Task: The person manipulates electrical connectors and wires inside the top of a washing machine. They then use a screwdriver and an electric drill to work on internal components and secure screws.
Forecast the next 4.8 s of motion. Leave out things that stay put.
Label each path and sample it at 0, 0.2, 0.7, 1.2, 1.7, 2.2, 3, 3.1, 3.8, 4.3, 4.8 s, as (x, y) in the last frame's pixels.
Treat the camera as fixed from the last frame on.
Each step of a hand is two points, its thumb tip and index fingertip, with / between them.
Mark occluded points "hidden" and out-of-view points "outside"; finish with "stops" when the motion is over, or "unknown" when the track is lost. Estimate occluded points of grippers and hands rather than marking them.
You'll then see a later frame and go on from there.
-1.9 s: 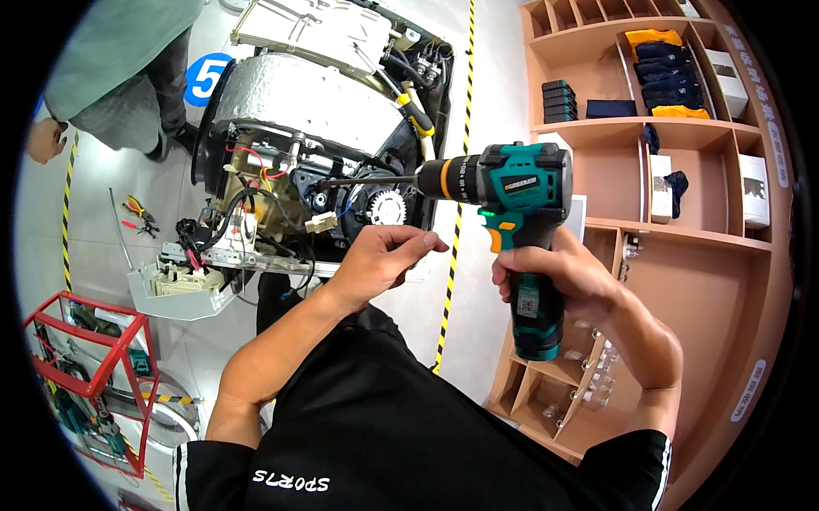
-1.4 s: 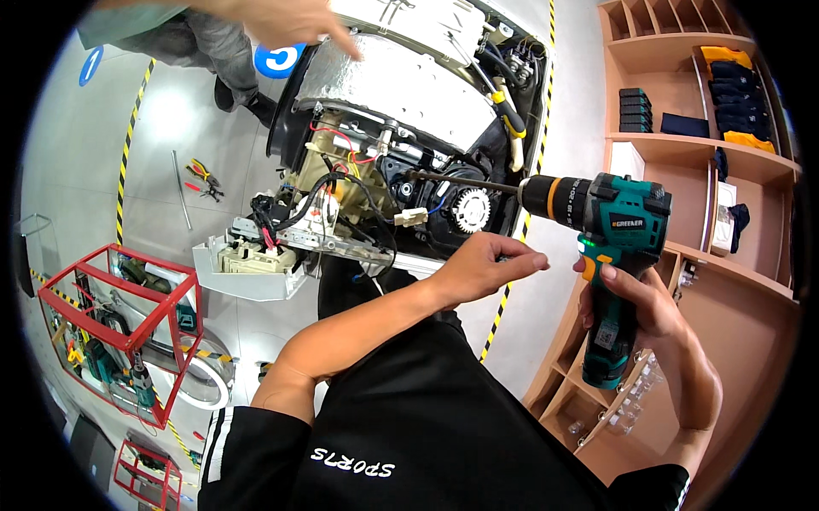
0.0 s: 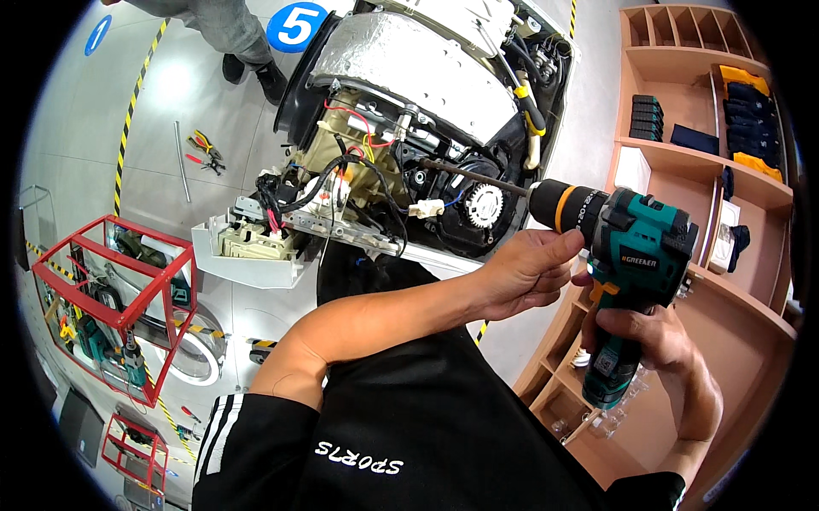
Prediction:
teal cordless drill: (632, 266) (633, 260) (631, 260) (627, 249) (624, 240) (617, 233) (610, 238) (606, 222) (611, 237) (592, 234) (604, 228)
left hand: (569, 221)/(549, 261) (568, 217)/(550, 258) (561, 215)/(554, 259) (557, 208)/(551, 252) (547, 204)/(556, 243) (546, 206)/(533, 248) (533, 206)/(531, 250) (530, 201)/(526, 246) (534, 209)/(530, 248) (544, 223)/(525, 263) (544, 233)/(541, 256)
right hand: (604, 317)/(587, 284) (602, 318)/(588, 285) (597, 319)/(590, 288) (598, 308)/(588, 282) (595, 300)/(589, 273) (593, 292)/(587, 266) (590, 292)/(587, 263) (590, 284)/(583, 254) (591, 292)/(584, 267) (600, 303)/(596, 269) (614, 302)/(611, 261)

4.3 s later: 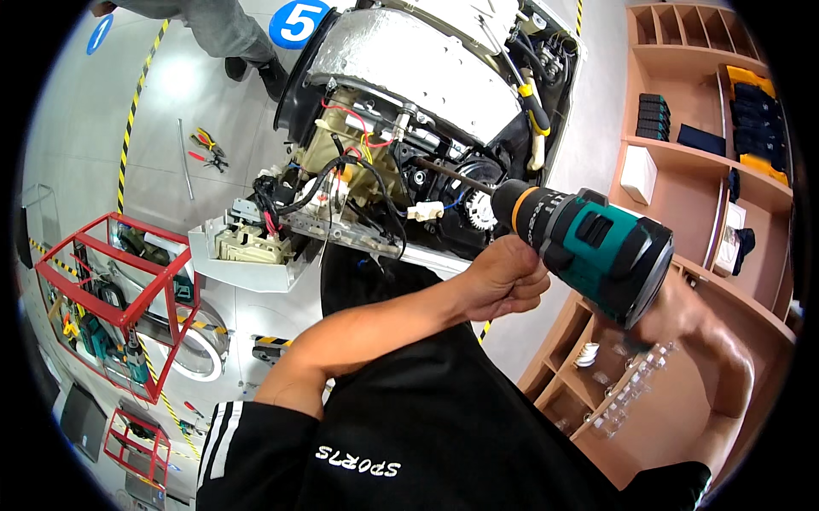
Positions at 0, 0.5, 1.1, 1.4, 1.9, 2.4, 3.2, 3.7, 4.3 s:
teal cordless drill: (601, 255) (613, 251) (677, 351) (634, 384) (553, 363) (533, 354) (535, 348) (530, 355) (523, 357)
bunch of metal screws: hidden hidden (472, 254) (431, 262) (445, 270) (457, 276) (417, 251) (440, 232) (505, 186)
left hand: (554, 240)/(531, 279) (553, 251)/(548, 274) (490, 260)/(503, 245) (448, 238)/(453, 247) (457, 250)/(459, 242) (467, 259)/(466, 252) (429, 255)/(422, 244) (442, 237)/(440, 227) (504, 189)/(505, 180)
right hand: (602, 327)/(601, 292) (617, 327)/(618, 286) (643, 397)/(645, 355) (612, 398)/(611, 370) (540, 373)/(534, 361) (523, 362)/(515, 354) (525, 358)/(518, 349) (518, 361)/(511, 354) (511, 364)/(504, 356)

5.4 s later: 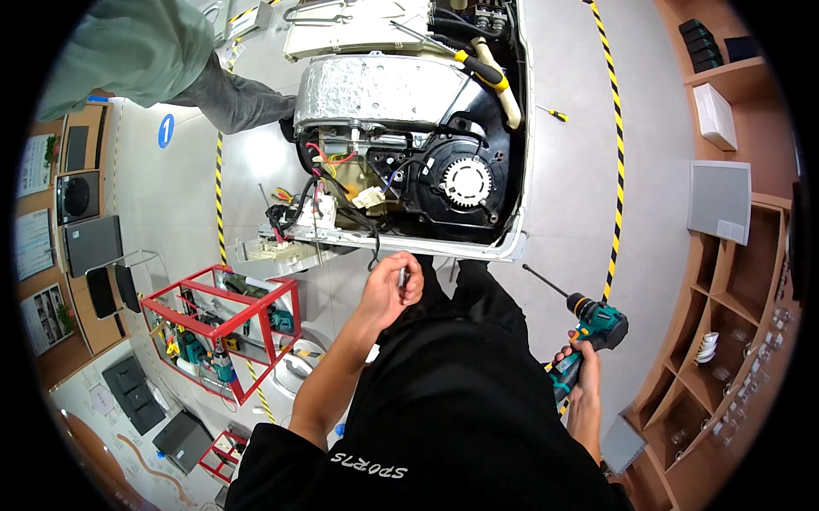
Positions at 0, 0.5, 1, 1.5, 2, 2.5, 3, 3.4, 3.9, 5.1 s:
teal cordless drill: (595, 330) (588, 334) (587, 326) (586, 317) (583, 314) (587, 313) (587, 318) (590, 321) (594, 325) (582, 371)
large yellow and black screwdriver: (470, 63) (470, 63) (470, 63) (470, 63) (470, 63) (470, 63) (470, 63) (470, 63) (470, 63) (481, 0)
bunch of metal screws: (402, 277) (393, 259) (367, 256) (356, 233) (327, 217) (289, 180) hidden hidden hidden hidden
left hand: (402, 258)/(411, 268) (396, 253)/(408, 235) (365, 247)/(382, 228) (349, 234)/(364, 208) (312, 202)/(333, 189) (306, 179)/(310, 165) (267, 151)/(270, 138) (228, 147)/(225, 128) (344, 168)/(333, 136) (463, 6)/outside
right hand: (576, 340)/(573, 334) (571, 344)/(568, 338) (570, 335)/(566, 330) (565, 330)/(563, 324) (562, 324)/(559, 321) (566, 325)/(563, 319) (567, 326)/(562, 321) (570, 329)/(565, 325) (574, 334)/(570, 328) (563, 373)/(560, 369)

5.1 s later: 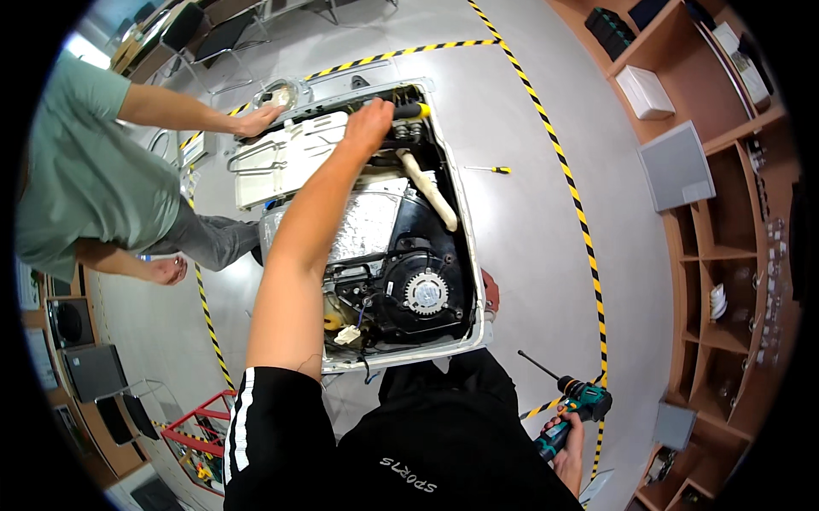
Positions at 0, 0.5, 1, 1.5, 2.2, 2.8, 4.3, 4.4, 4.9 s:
teal cordless drill: (582, 404) (580, 427) (590, 397) (583, 370) (574, 380) (570, 377) (565, 385) stops
left hand: (381, 123)/(387, 113) (378, 117)/(378, 110) (346, 183)/(347, 162) (356, 338)/(360, 308) (362, 337)/(359, 317) (367, 337)/(366, 322) (331, 352)/(346, 303) (324, 348)/(335, 307) (368, 388)/(359, 381)
right hand: (565, 412)/(562, 409) (564, 432)/(559, 429) (577, 404)/(572, 402) (571, 382)/(566, 380) (561, 390)/(558, 389) (558, 389)/(555, 388) stops

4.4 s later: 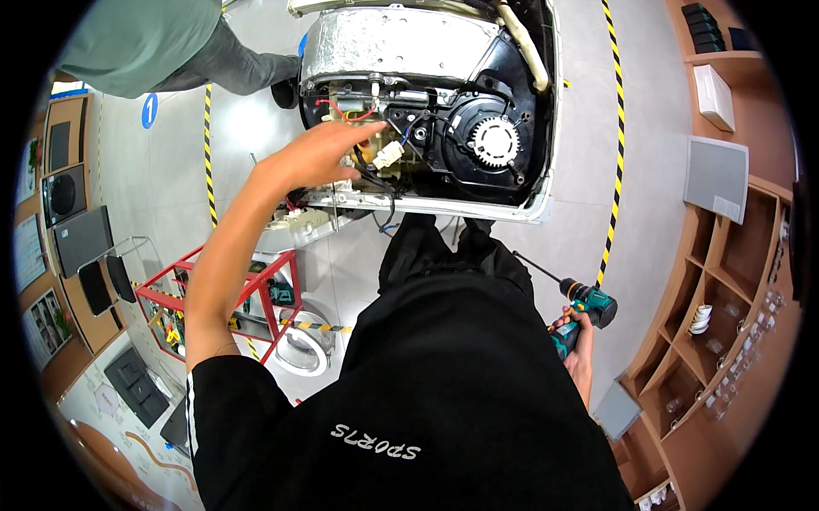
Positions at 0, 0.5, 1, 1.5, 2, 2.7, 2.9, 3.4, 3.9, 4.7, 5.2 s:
teal cordless drill: (587, 307) (590, 302) (596, 298) (595, 293) (595, 285) (595, 281) (593, 281) (613, 276) (608, 169) (460, 45) (463, 45)
black cable with blue wire end: (390, 216) (390, 216) (371, 235) (349, 261) (347, 262) (345, 242) (347, 241) (319, 238) (323, 240) (335, 235) (338, 232)
left hand: (354, 176)/(386, 126) (385, 244)/(375, 233) (378, 241)/(398, 250) (345, 256)/(377, 255) (368, 262)/(381, 252) (384, 270)/(379, 254) (392, 281)/(376, 260) (367, 276)/(344, 263) (355, 269)/(345, 252) (316, 280)/(310, 264) (314, 272)/(304, 250)
right hand: (573, 312)/(569, 310) (577, 308)/(573, 306) (581, 305)/(577, 303) (582, 300)/(578, 298) (583, 293)/(579, 292) (583, 291)/(579, 290) (582, 290)/(578, 289) (597, 281)/(596, 279) (618, 197)/(633, 154) (505, 58)/(475, 20) (507, 56)/(480, 18)

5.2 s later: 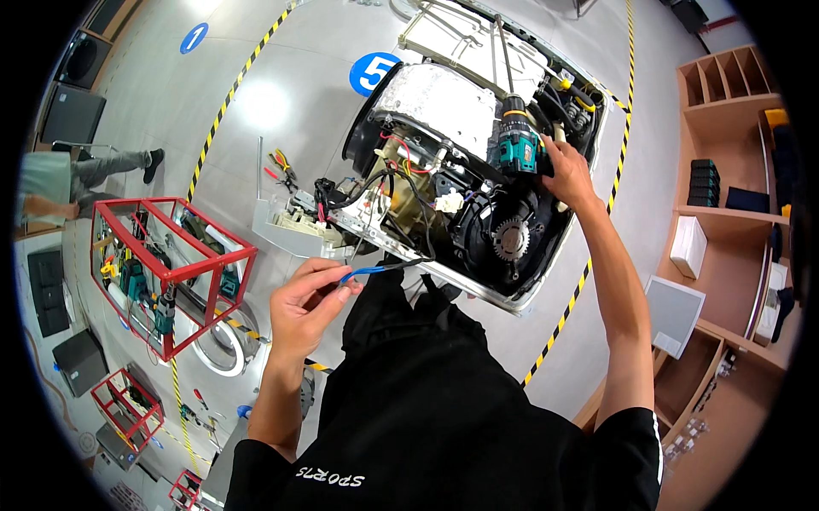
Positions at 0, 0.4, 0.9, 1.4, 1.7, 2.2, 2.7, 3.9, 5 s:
black cable with blue wire end: (394, 266) (439, 276) (464, 272) (461, 272) (465, 281) (467, 272) (477, 271) (483, 269) (483, 260)
left hand: (347, 291)/(350, 268) (387, 278)/(409, 271) (400, 291)/(410, 272) (404, 293)/(411, 285) (405, 298)/(413, 290) (374, 212)/(384, 207) (370, 182)/(374, 180) (345, 198)/(352, 190) (370, 194)/(379, 187)
right hand: (549, 174)/(547, 137) (434, 295)/(419, 309) (439, 290)/(425, 290) (428, 297)/(418, 286) (417, 304)/(415, 291) (423, 287)/(420, 280) (437, 284)/(435, 278) (445, 280)/(444, 275) (443, 274)/(441, 270)

